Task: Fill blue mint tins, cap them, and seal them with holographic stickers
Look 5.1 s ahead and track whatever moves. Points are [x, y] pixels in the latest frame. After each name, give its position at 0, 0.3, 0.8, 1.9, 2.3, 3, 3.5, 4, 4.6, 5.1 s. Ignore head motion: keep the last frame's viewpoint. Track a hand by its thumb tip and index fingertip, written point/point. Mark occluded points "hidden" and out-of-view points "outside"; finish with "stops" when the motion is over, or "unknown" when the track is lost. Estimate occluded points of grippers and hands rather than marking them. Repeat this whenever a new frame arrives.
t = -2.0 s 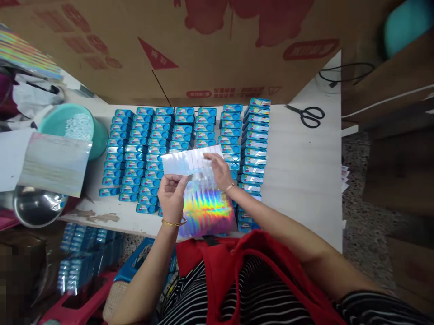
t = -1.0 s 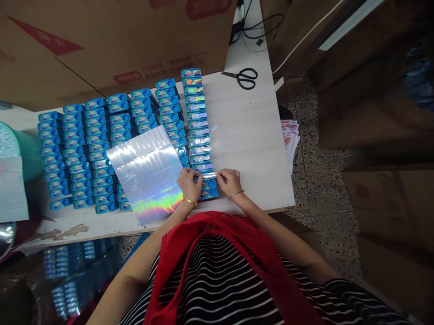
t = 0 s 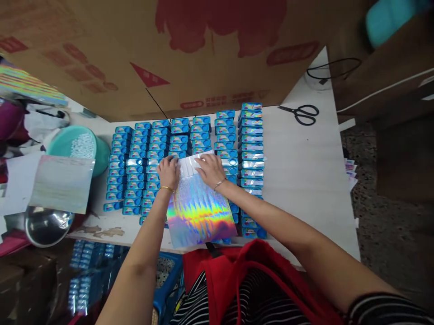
holographic sticker strip: hidden hidden [180, 167] [269, 228] [266, 219] [260, 217] hidden hidden hidden hidden
holographic sticker strip: hidden hidden hidden hidden hidden hidden hidden [167, 166] [174, 191] [233, 243]
left hand: [179, 165]/[179, 160] [178, 165]/[179, 164] [181, 176]/[184, 172] [266, 226]/[255, 225] [257, 218]/[256, 219] [255, 219]/[249, 211] [168, 173]/[168, 166] [167, 170]/[169, 166] [175, 194]/[176, 195] [227, 236]/[220, 236]
right hand: [196, 169]/[194, 161] [181, 163]/[182, 163] [182, 161]/[185, 165] [281, 226]/[274, 229] [276, 217]/[273, 221] [273, 226]/[265, 220] [214, 185]/[212, 178] [172, 165]/[175, 168] [169, 164]/[172, 164] [243, 242]/[242, 242]

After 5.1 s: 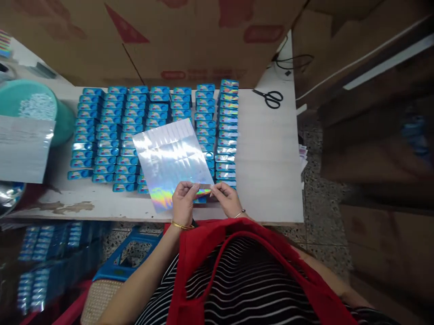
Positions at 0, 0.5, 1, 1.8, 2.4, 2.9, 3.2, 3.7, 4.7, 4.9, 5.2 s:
holographic sticker sheet: [174, 165] [174, 165] [174, 165] [174, 165] [174, 165] [174, 165] [174, 165] [174, 165] [177, 175] [181, 176] [181, 175]
holographic sticker strip: [204, 190] [239, 195] [234, 192] [232, 192] [231, 190] [262, 188] hidden hidden hidden hidden hidden
short row of blue mint tins: [226, 182] [226, 182] [226, 182] [227, 183] [225, 182] [257, 182] [255, 175] stops
row of blue mint tins: [227, 147] [227, 147] [227, 147] [227, 147] [221, 145] [240, 145] [238, 147] [240, 149] [246, 147] stops
row of blue mint tins: [229, 99] [229, 99] [229, 99] [229, 99] [229, 99] [229, 99] [220, 98] [240, 103] [252, 108] stops
left hand: [199, 184]/[194, 187] [234, 193]/[228, 195] [226, 191]/[225, 193] [231, 201]/[231, 181] [224, 192]/[232, 167] [260, 185]/[260, 161] [224, 117]/[211, 112] [242, 109]/[236, 105] [138, 136]/[139, 139] [143, 135]/[146, 132] [148, 134]/[153, 132]
right hand: [213, 188]/[213, 193] [248, 194]/[243, 198] [242, 189]/[240, 192] [239, 178]/[241, 169] [215, 133]/[215, 120] [236, 126]/[238, 112] [214, 88]/[216, 75] [232, 94]/[232, 86] [147, 133]/[147, 134] [151, 129]/[153, 135] [155, 126]/[156, 131]

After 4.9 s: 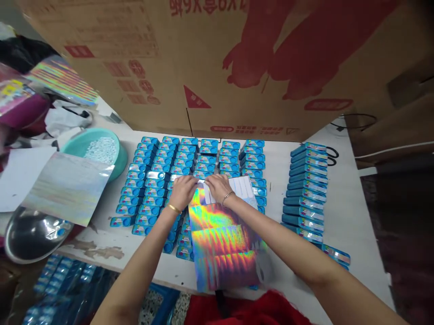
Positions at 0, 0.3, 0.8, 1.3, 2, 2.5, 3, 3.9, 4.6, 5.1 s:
holographic sticker sheet: [227, 233] [226, 230] [223, 226] [219, 213] [219, 213] [219, 213] [225, 223] [228, 228] [229, 211] [229, 211]
holographic sticker strip: hidden [203, 179] [201, 187] [245, 157] [258, 135] [255, 138] stops
holographic sticker strip: hidden hidden hidden hidden hidden hidden hidden [206, 191] [248, 154] [259, 143]
left hand: [197, 186]/[199, 182] [201, 184]/[205, 182] [194, 185]/[189, 186] [237, 154]/[232, 158] [254, 133]/[252, 136] [253, 134]/[244, 125] [204, 174]/[203, 172] [204, 193]/[204, 194] [239, 152]/[236, 155] [251, 142]/[251, 143]
right hand: [206, 181]/[205, 185] [208, 176]/[207, 180] [217, 179]/[211, 174] [253, 155]/[253, 165] [266, 136]/[264, 141] [264, 148]/[258, 141] [229, 168]/[225, 166] [211, 175]/[209, 179] [257, 153]/[256, 161] [268, 142]/[266, 147]

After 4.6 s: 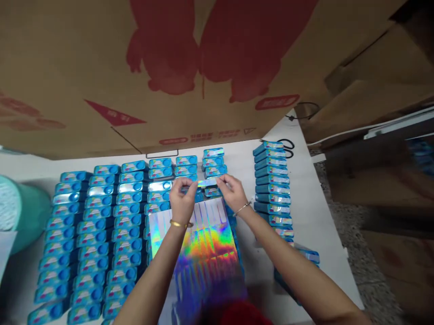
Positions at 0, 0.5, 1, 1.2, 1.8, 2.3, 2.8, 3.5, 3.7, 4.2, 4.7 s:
holographic sticker sheet: [197, 260] [197, 260] [197, 260] [197, 260] [200, 278] [203, 275] [198, 261] [198, 261] [198, 261] [198, 261] [203, 267]
holographic sticker strip: [207, 182] [219, 159] [216, 161] stops
holographic sticker strip: hidden hidden hidden hidden hidden [159, 239] [168, 227] [222, 168] [220, 169] stops
left hand: [196, 183]/[193, 187] [210, 159]/[210, 162] [211, 160]/[198, 150] [198, 168]/[195, 163] [152, 227]/[155, 225] [155, 255]/[159, 254] [154, 230]/[149, 234] [215, 169]/[214, 171] [215, 169]/[213, 171] [214, 170]/[206, 162] [162, 237]/[154, 233]
right hand: [216, 180]/[218, 188] [228, 156]/[227, 161] [228, 167]/[220, 164] [235, 173]/[228, 166] [159, 224]/[161, 227] [163, 221]/[163, 226] [178, 228]/[179, 229] [232, 165]/[231, 169] [230, 166]/[229, 169] [230, 175]/[224, 173] [231, 237]/[232, 219]

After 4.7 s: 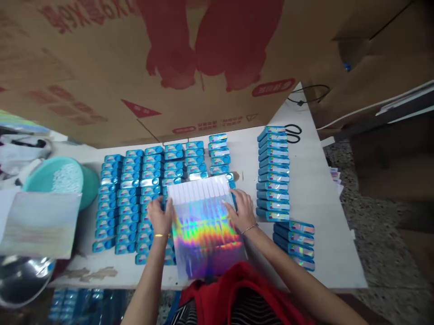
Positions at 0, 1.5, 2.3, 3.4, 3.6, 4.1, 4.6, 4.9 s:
holographic sticker sheet: [205, 227] [184, 244] [193, 257] [189, 238] [192, 231] [194, 226] [194, 222] [192, 220]
holographic sticker strip: hidden hidden hidden hidden hidden [211, 184] [216, 194] [212, 189]
left hand: [173, 200]/[168, 198] [134, 244]/[134, 244] [141, 242]/[141, 234] [188, 199]/[183, 207] [191, 193]/[189, 194] [209, 188]/[210, 182] [216, 201]/[217, 201] [205, 187]/[200, 190]
right hand: [226, 203]/[229, 191] [180, 229]/[183, 180] [216, 210]/[217, 181] [200, 198]/[207, 201] [206, 189]/[213, 194] [214, 185]/[217, 192] [216, 183]/[218, 189] [222, 178]/[217, 183]

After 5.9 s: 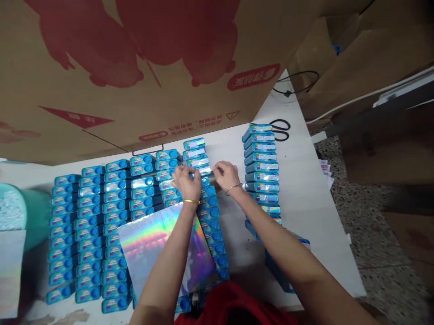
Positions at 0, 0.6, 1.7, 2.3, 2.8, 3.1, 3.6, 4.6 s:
holographic sticker sheet: [167, 253] [167, 253] [171, 259] [168, 257] [168, 257] [168, 257] [173, 265] [155, 304]
holographic sticker strip: hidden hidden [185, 248] [202, 196] [203, 182] [203, 182] [201, 185] [201, 185]
left hand: [197, 171]/[195, 172] [187, 176]/[182, 172] [179, 247]/[178, 248] [192, 196]/[190, 200] [196, 183]/[193, 184] [197, 182]/[178, 174] [168, 216]/[167, 215] [151, 256]/[149, 257]
right hand: [213, 167]/[213, 173] [217, 177]/[211, 169] [188, 206]/[189, 204] [213, 193]/[214, 201] [212, 179]/[213, 184] [211, 181]/[210, 184] [181, 212]/[181, 204] [188, 228]/[183, 225]

